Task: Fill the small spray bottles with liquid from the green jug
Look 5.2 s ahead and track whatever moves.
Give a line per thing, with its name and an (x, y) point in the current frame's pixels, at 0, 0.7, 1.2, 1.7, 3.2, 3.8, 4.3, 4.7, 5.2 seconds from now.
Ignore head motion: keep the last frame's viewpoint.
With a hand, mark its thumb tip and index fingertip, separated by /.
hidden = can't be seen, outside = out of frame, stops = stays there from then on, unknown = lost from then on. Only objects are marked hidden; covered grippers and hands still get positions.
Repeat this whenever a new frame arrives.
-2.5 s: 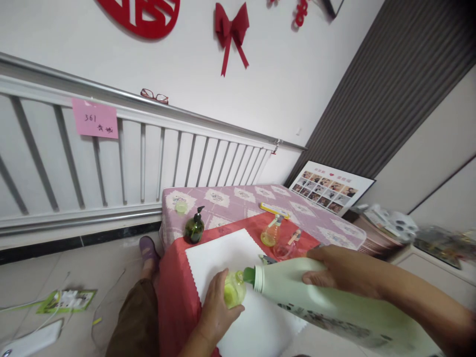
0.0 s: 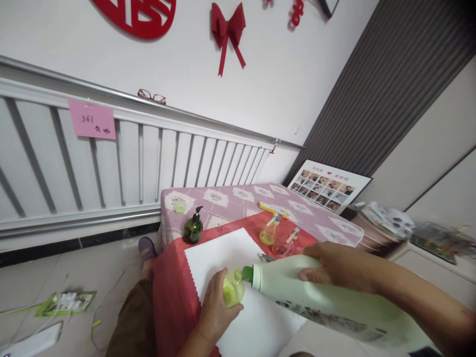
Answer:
large pale green jug: (329, 298) (332, 300) (330, 299) (329, 303) (246, 233) stops
grey and green trigger spray head: (266, 258) (266, 258) (266, 258) (266, 258) (270, 261) (304, 247) (307, 243) (268, 252) (255, 266)
right hand: (301, 271)/(307, 272) (304, 273)/(311, 276) (304, 274)/(311, 275) (311, 280)/(310, 276) (273, 263)/(277, 264) (296, 249)/(294, 256) (284, 239)/(284, 236) (255, 250)/(253, 242) (241, 270)/(240, 261)

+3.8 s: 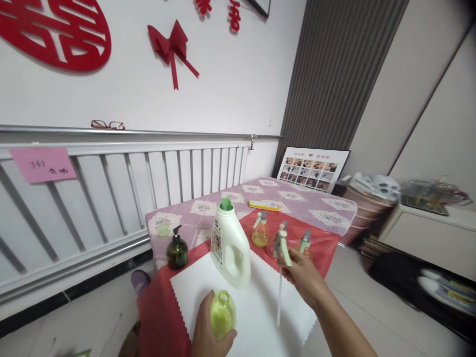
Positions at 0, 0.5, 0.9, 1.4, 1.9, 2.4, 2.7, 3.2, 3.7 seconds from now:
grey and green trigger spray head: (282, 246) (270, 247) (240, 265) (235, 283) (231, 288) (231, 294) (229, 294) (228, 293) (219, 294)
right hand: (277, 250)/(277, 257) (249, 248)/(252, 243) (225, 267)/(227, 255) (218, 292)/(219, 280) (221, 298)/(215, 287) (221, 302)/(214, 292) (220, 301)/(213, 292) (223, 306)/(218, 300) (217, 302)/(220, 295)

